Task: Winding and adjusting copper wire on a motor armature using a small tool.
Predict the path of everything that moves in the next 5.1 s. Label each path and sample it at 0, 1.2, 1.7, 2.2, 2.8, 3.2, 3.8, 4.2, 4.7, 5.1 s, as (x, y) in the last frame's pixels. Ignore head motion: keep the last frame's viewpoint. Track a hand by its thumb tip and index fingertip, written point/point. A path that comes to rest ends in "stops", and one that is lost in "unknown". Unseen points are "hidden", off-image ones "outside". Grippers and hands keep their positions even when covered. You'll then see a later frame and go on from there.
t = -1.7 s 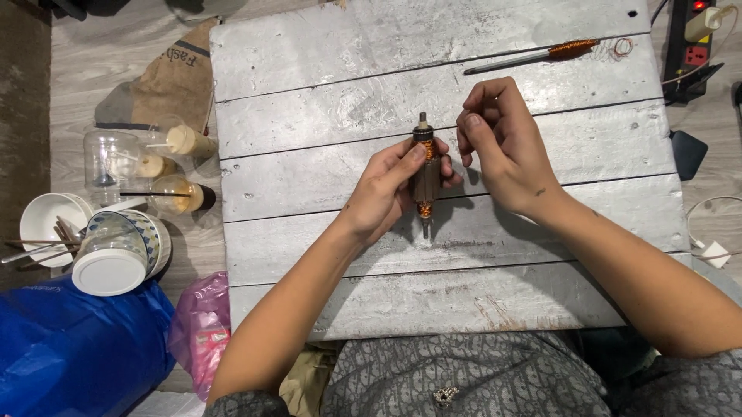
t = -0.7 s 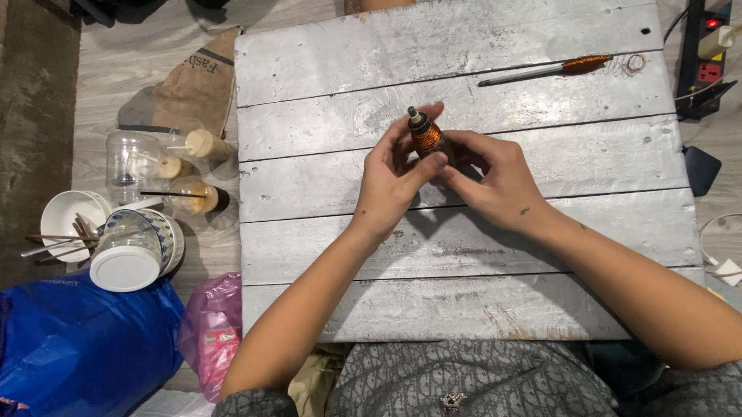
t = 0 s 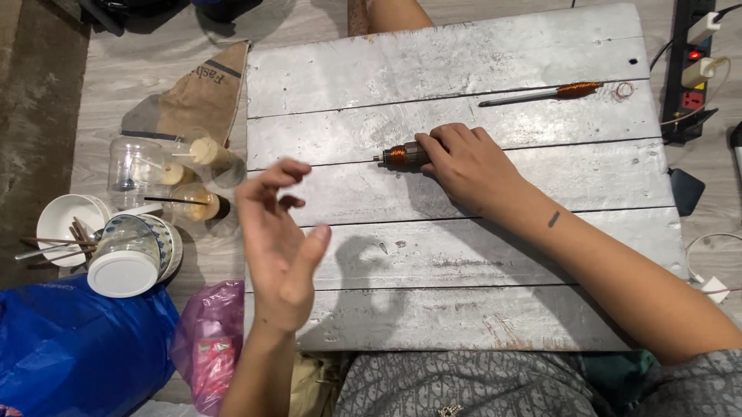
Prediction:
motor armature with copper windings: (415, 154) (434, 167) (434, 167) (434, 167) (434, 167) (434, 167) (427, 206) (415, 138) (414, 59) (409, 50)
low white wooden plank table: (458, 188) (450, 205) (460, 190) (448, 111) (432, 99) (447, 77) (455, 84) (447, 27) outside outside
right hand: (423, 167)/(422, 135) (699, 272)/(679, 279) (624, 244)/(616, 255) (508, 235)/(508, 247) (444, 187)/(446, 180) (447, 250)/(441, 235) (550, 225)/(599, 166) (537, 167)/(585, 106) (533, 91)/(575, 32) (540, 81)/(576, 25)

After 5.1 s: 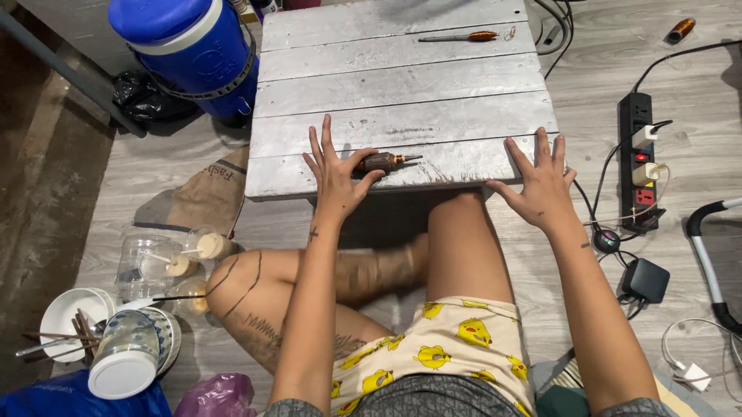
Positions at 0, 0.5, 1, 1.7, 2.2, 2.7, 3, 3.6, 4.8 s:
motor armature with copper windings: (378, 162) (379, 181) (374, 202) (376, 135) (386, 188) (386, 188) (386, 188) (386, 188) (383, 135)
thin rod tool wound with copper wire: (459, 38) (459, 38) (459, 38) (459, 38) (459, 38) (459, 38) (459, 38) (459, 38) (474, 117)
low white wooden plank table: (400, 93) (389, 97) (397, 140) (404, 148) (412, 147) (412, 173) (413, 177) (415, 186) (413, 172)
left hand: (387, 169)/(376, 153) (379, 188)/(370, 169) (364, 197)/(360, 180) (372, 139)/(366, 113) (281, 216)/(254, 200) (280, 264)/(256, 246) (279, 272)/(255, 254) (276, 281)/(251, 262) (386, 161)/(394, 129)
right hand: (488, 183)/(507, 142) (503, 176)/(509, 154) (509, 184)/(525, 159) (523, 178)/(538, 153) (530, 183)/(556, 158) (536, 206)/(558, 179) (540, 208)/(563, 181) (544, 221)/(568, 193) (454, 127)/(438, 113)

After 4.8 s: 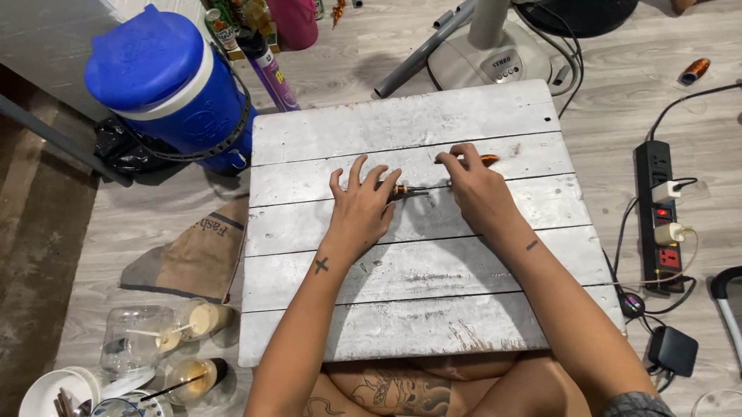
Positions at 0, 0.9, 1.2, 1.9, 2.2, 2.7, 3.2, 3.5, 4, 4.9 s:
thin rod tool wound with copper wire: (478, 161) (407, 193) (415, 197) (443, 172) (443, 164) (432, 171) (442, 197) (436, 201) stops
left hand: (390, 204)/(397, 173) (417, 191)/(420, 171) (421, 194)/(423, 168) (389, 177)/(384, 150) (390, 173)/(389, 154) (398, 178)/(398, 160) (412, 194)/(411, 173) (413, 196)/(410, 175) (406, 198)/(405, 180) (413, 204)/(414, 200)
right hand: (458, 172)/(441, 158) (414, 203)/(420, 189) (411, 202)/(409, 186) (443, 172)/(435, 162) (441, 166)/(431, 151) (435, 176)/(418, 159) (422, 198)/(412, 174) (427, 200)/(416, 185) (435, 201)/(424, 187) (430, 206)/(422, 192)

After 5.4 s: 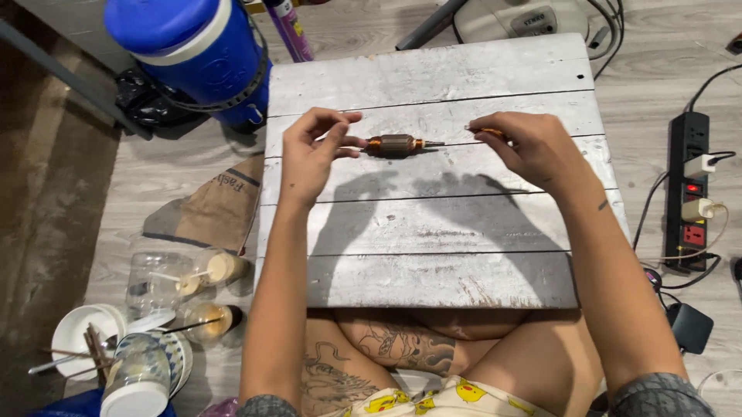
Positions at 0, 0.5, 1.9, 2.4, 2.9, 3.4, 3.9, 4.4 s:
thin rod tool wound with copper wire: (499, 134) (547, 136) (544, 119) (543, 123) (546, 120) (546, 114) (562, 125) (559, 132)
left hand: (342, 121)/(344, 122) (213, 179)/(210, 176) (236, 335)/(237, 332) (271, 375)/(271, 373) outside (296, 347)/(294, 334) (527, 113)/(521, 112) (517, 117)/(518, 124)
right hand: (480, 134)/(472, 127) (529, 130)/(527, 125) (534, 117)/(546, 112) (533, 118)/(544, 118) (535, 111)/(544, 113) (538, 107)/(547, 109) (533, 112)/(543, 104) (533, 116)/(536, 112)

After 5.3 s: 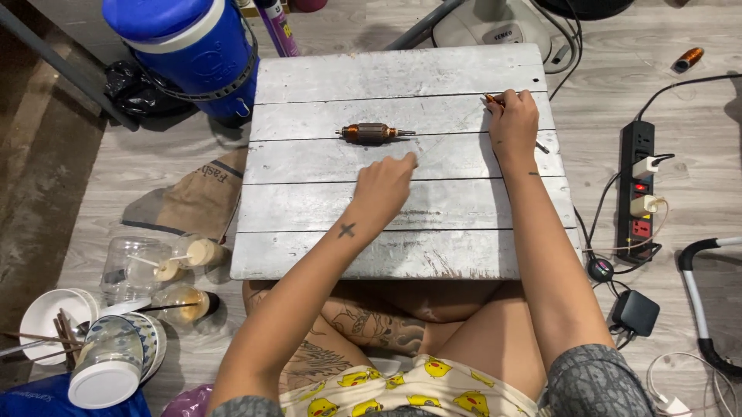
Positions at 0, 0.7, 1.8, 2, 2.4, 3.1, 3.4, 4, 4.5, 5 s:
motor armature with copper windings: (372, 133) (372, 133) (372, 133) (372, 133) (372, 133) (379, 114) (379, 122) (398, 106) (404, 121) (403, 117)
thin rod tool wound with copper wire: (510, 119) (514, 121) (516, 122) (514, 121) (527, 111) stops
left hand: (402, 168)/(408, 171) (205, 231)/(212, 234) (121, 319)/(133, 311) (201, 317)/(220, 304) (339, 239)/(346, 235) (379, 131)/(383, 108) (372, 139)/(374, 115) (411, 104)/(412, 117) (417, 125)/(418, 125) (417, 120)/(415, 121)
right hand: (490, 104)/(497, 102) (495, 108)/(501, 106) (497, 108)/(504, 103) (495, 101)/(497, 81) (384, 245)/(370, 221) (417, 118)/(418, 129) (416, 118)/(417, 120) (421, 100)/(418, 101) (420, 112)/(419, 110) (425, 112)/(425, 110)

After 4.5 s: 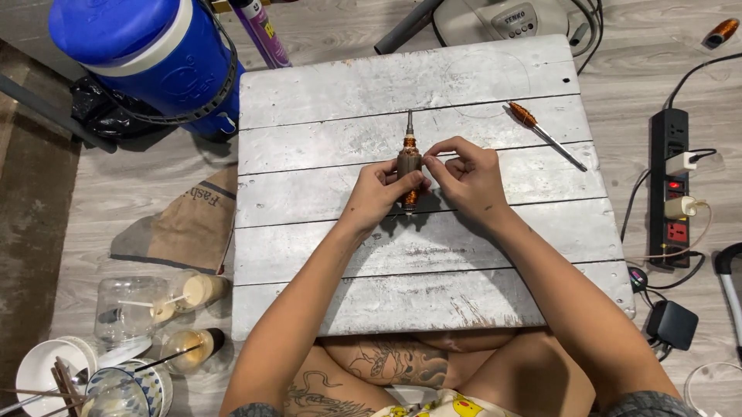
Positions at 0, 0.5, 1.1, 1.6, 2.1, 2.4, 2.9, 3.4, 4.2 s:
motor armature with copper windings: (409, 169) (407, 163) (406, 165) (408, 165) (407, 160) (407, 163) (420, 198) (432, 228) (420, 208)
left hand: (425, 173)/(424, 166) (423, 165)/(419, 159) (407, 154)/(420, 160) (411, 161)/(422, 158) (408, 158)/(417, 147) (403, 160)/(407, 154) (415, 195)/(422, 185) (426, 221)/(426, 212) (421, 202)/(427, 195)
right hand: (427, 160)/(425, 158) (431, 155)/(430, 152) (422, 162)/(422, 160) (423, 162)/(422, 160) (426, 167)/(425, 167) (431, 171)/(431, 172) (437, 193)/(439, 194) (435, 178)/(430, 176) (426, 190)/(417, 185)

